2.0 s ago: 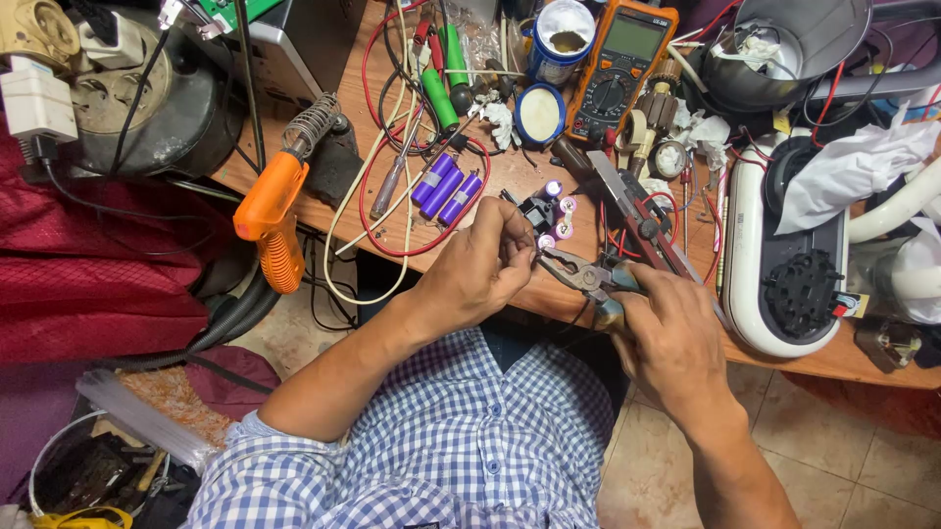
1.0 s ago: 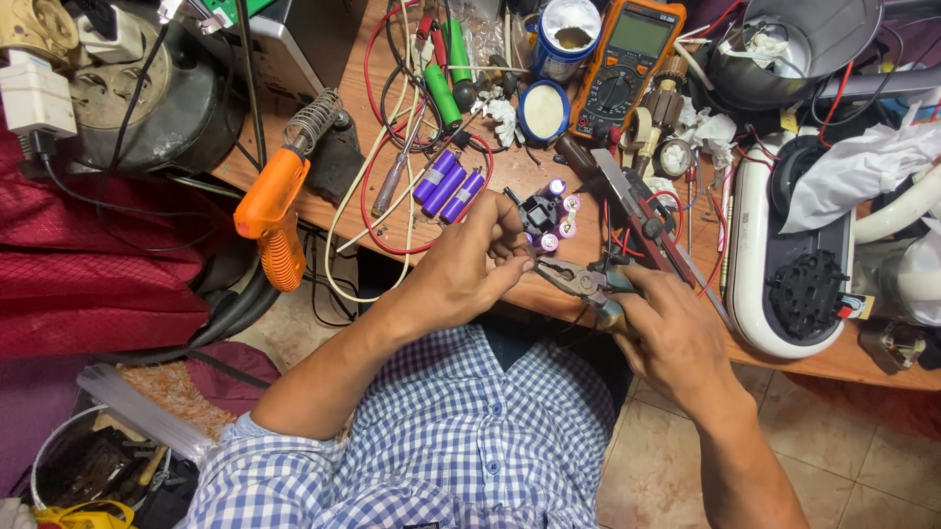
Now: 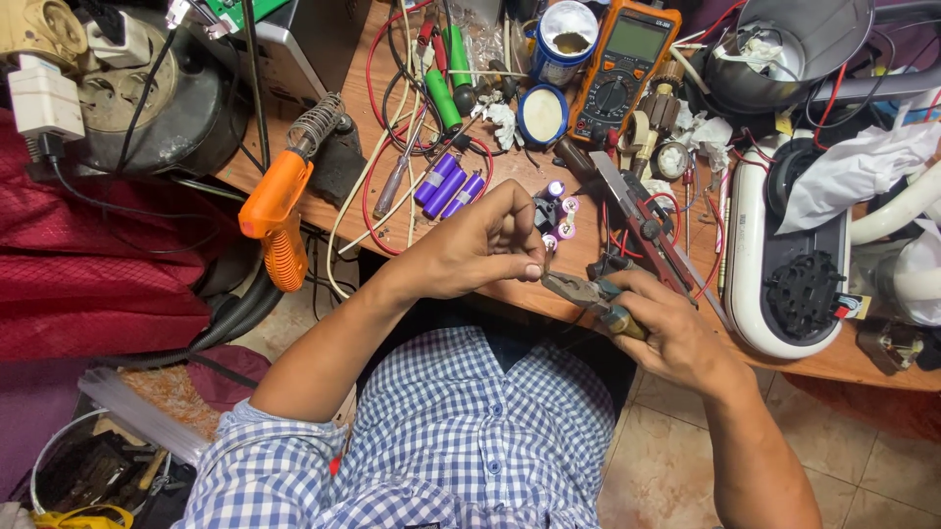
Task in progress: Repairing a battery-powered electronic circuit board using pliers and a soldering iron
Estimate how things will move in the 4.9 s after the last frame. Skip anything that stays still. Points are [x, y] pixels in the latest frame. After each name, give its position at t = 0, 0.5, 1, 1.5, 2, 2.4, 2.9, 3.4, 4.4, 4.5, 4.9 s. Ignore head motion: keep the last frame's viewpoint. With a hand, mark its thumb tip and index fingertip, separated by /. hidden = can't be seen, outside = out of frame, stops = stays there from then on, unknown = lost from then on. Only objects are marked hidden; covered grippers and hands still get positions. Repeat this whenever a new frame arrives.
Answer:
combination pliers: [600, 298] [601, 280] [603, 295] [606, 275] [601, 293] [603, 265] [602, 290] [605, 267] [607, 285] [608, 286] [609, 260]
small metal strip: [545, 266] [539, 241] [551, 259] [546, 240] [548, 256] [542, 227] [548, 254] [546, 226] [553, 247] [556, 248] [551, 222]
left hand: [538, 266]/[527, 228] [535, 252]/[523, 230] [539, 263]/[529, 223] [539, 249]/[522, 224] [539, 261]/[526, 218] [539, 240]/[523, 223] [538, 260]/[529, 221] [538, 237]/[528, 211] [540, 254]/[539, 216] [544, 257]/[543, 220] [547, 233]/[536, 211]
right hand: [607, 328]/[612, 320] [609, 315]/[625, 301] [612, 320]/[620, 316] [619, 309]/[627, 293] [610, 329]/[614, 320] [621, 306]/[630, 292] [606, 322]/[612, 315] [626, 313]/[636, 296] [617, 324]/[624, 312] [615, 322]/[625, 314] [626, 298]/[638, 291]

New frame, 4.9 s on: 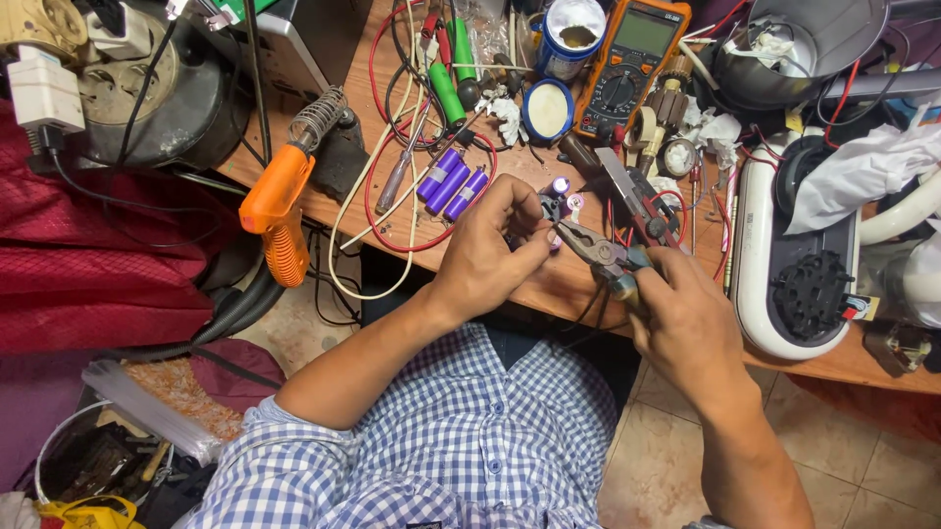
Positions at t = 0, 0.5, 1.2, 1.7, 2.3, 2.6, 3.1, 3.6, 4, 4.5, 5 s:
combination pliers: [612, 262] [606, 286] [668, 233] [692, 177] [689, 195] stops
small metal strip: [553, 223] [553, 247] [531, 232] [524, 219] [544, 239] [543, 225] [547, 239] [552, 237] [552, 232] [553, 234] [584, 241]
left hand: [549, 235]/[537, 212] [541, 254]/[538, 216] [523, 232]/[533, 170] [506, 214]/[510, 206] [534, 234]/[540, 225] [532, 228]/[536, 216] [534, 244]/[540, 234] [543, 244]/[551, 242] [546, 237]/[553, 235] [537, 239]/[543, 237] [504, 229]/[516, 221]
right hand: [629, 300]/[642, 293] [615, 324]/[622, 316] [657, 281]/[663, 260] [689, 220]/[705, 219] [588, 256]/[589, 227] [557, 233]/[555, 225] [555, 247]/[550, 236] [559, 242]/[557, 237] [565, 239]/[561, 229] [564, 235]/[557, 245] [602, 244]/[598, 243]

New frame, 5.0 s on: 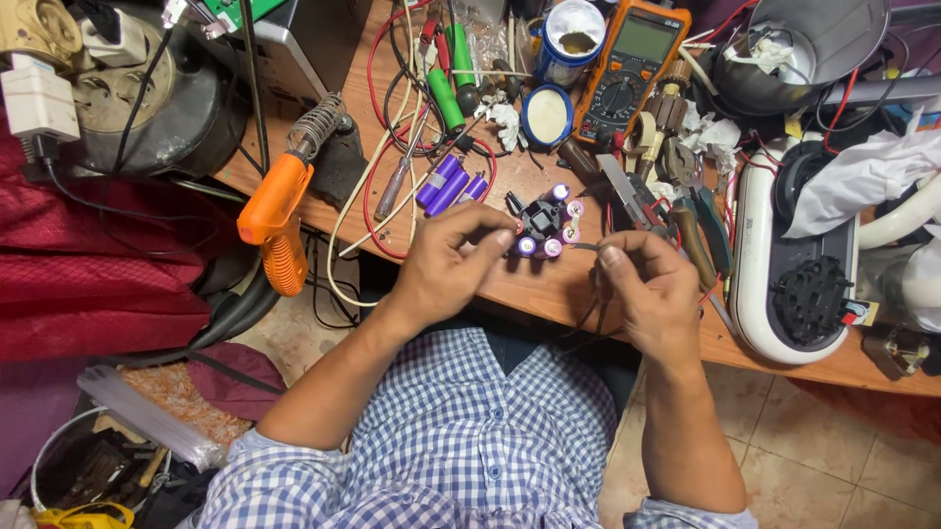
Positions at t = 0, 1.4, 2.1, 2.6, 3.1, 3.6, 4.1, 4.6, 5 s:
small metal strip: [585, 247] [545, 262] [532, 253] [496, 224] [495, 200] [542, 223] [546, 257] [543, 233] [541, 204]
battery pack in black holder: [544, 222] [544, 222] [544, 222] [544, 213] [542, 180] stops
left hand: [506, 235]/[518, 228] [533, 265]/[538, 259] [518, 256]/[519, 253] [482, 234]/[484, 235] [486, 207]/[486, 205] [522, 231]/[531, 223] [547, 263]/[550, 239] [525, 232]/[529, 221] [515, 207]/[512, 185]
right hand: [604, 251]/[599, 249] [554, 270]/[554, 260] [595, 246]/[565, 244] [538, 256]/[575, 210] [542, 230]/[585, 183] [559, 225]/[564, 212] [546, 262]/[569, 215] [555, 239]/[554, 234] [564, 205]/[558, 211]

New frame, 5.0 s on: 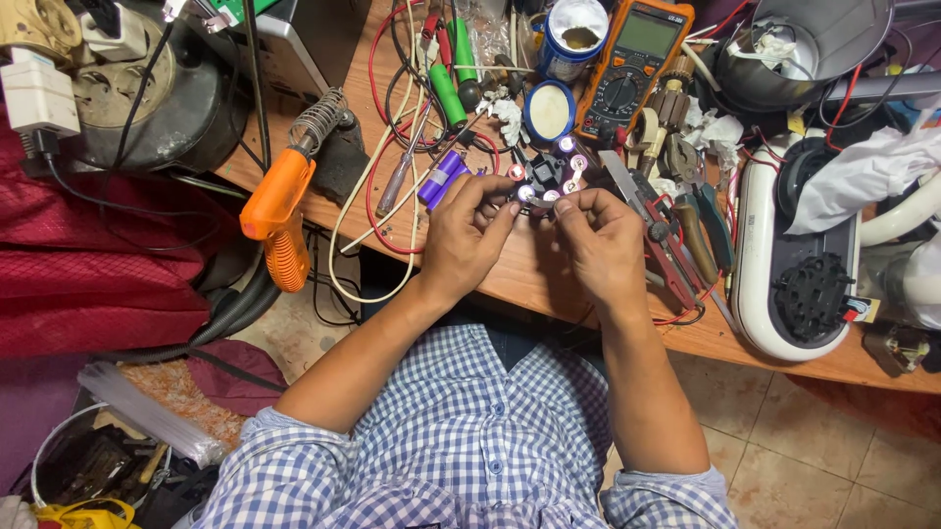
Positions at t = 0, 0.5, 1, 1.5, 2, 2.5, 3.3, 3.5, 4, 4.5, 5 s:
small metal strip: [541, 204] [539, 206] [540, 199] [533, 241] [512, 257] [516, 245] stops
thin solder wire: hidden hidden hidden hidden hidden hidden hidden hidden [520, 287] [531, 284] [543, 285]
left hand: [516, 207]/[512, 186] [526, 209]/[533, 194] [524, 206]/[534, 194] [516, 253]/[527, 244] [505, 259]/[509, 252] [496, 252]/[504, 245] [401, 487]/[402, 513] outside [518, 299]/[522, 278] [505, 271]/[510, 269] [537, 290]/[541, 260]
right hand: [564, 205]/[558, 211] [563, 208]/[557, 214] [566, 210]/[573, 190] [538, 247]/[533, 235] [521, 264]/[521, 258] [537, 256]/[534, 244] [462, 250]/[465, 231] [462, 248]/[470, 244] [526, 300]/[516, 300] [562, 284]/[554, 283] [552, 286]/[549, 286]

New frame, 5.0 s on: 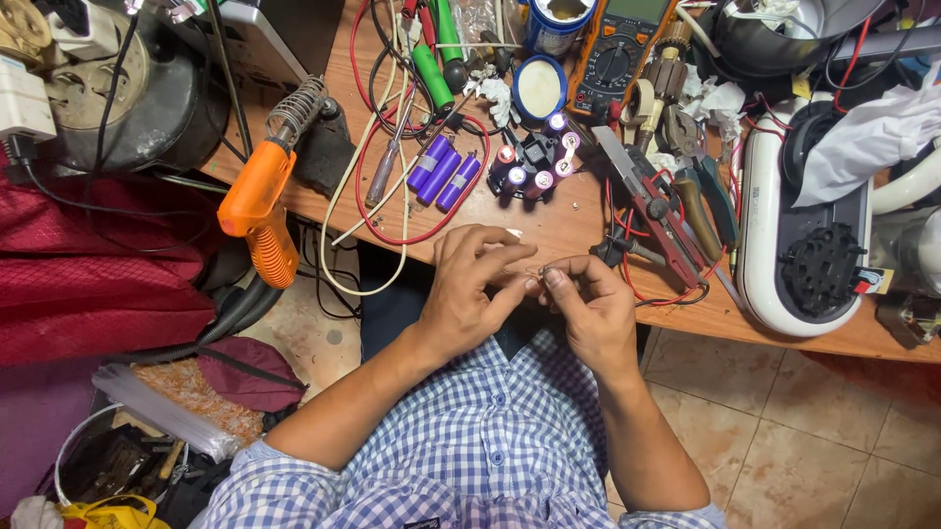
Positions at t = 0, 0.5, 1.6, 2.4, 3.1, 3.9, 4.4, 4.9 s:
left hand: [533, 280]/[536, 248] [516, 270]/[515, 264] [523, 272]/[525, 256] [531, 270]/[526, 264] [519, 263]/[522, 262] [523, 270]/[519, 261] [522, 273]/[522, 267] [524, 273]/[523, 270]
right hand: [549, 274]/[547, 274] [561, 270]/[553, 270] [537, 277]/[534, 270] [550, 264]/[550, 255] [548, 285]/[548, 283] [546, 284]/[550, 277] [542, 277]/[545, 272] [555, 283]/[538, 274]

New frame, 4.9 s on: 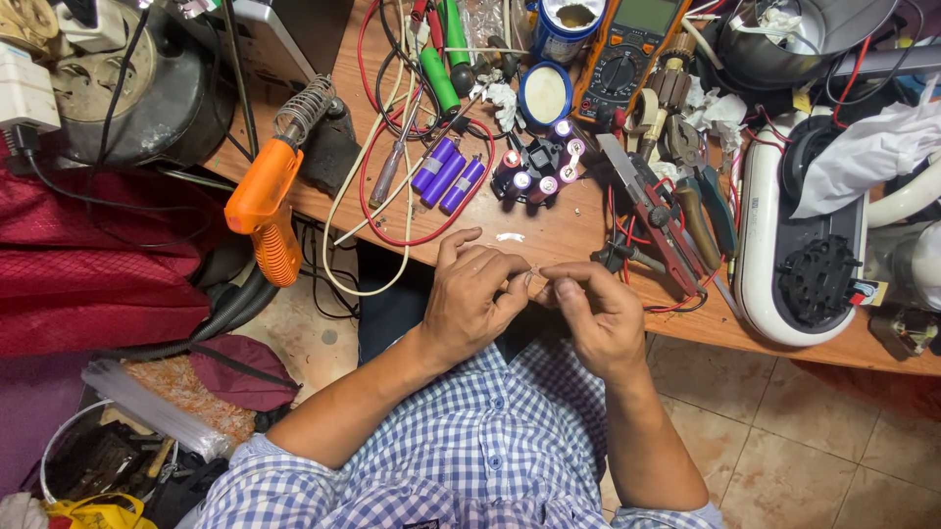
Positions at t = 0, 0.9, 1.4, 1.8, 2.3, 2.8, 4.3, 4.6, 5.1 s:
small metal strip: [510, 237] [510, 237] [510, 237] [510, 237] [502, 242] [512, 249] [504, 199] [504, 193] [500, 216]
battery pack in black holder: [540, 163] [540, 163] [540, 163] [540, 163] [540, 163] [540, 163] [545, 167] [541, 168] [538, 191]
thin solder wire: [534, 275] [553, 277] [477, 254] [464, 268] [516, 230] [527, 242] [464, 213] [469, 206] [462, 228]
left hand: [529, 274]/[529, 271] [537, 287]/[538, 286] [481, 261]/[473, 258] [481, 260]/[459, 260] [497, 248]/[491, 246] [502, 246]/[494, 261] [485, 200]/[465, 210] [495, 196]/[479, 200] [487, 218]/[475, 223]
right hand: [559, 286]/[543, 276] [569, 271]/[565, 273] [522, 248]/[521, 233] [511, 246]/[520, 243] [514, 249]/[522, 240] [524, 252]/[521, 240] [543, 221]/[596, 166] [533, 213]/[591, 155] [526, 233]/[584, 181]

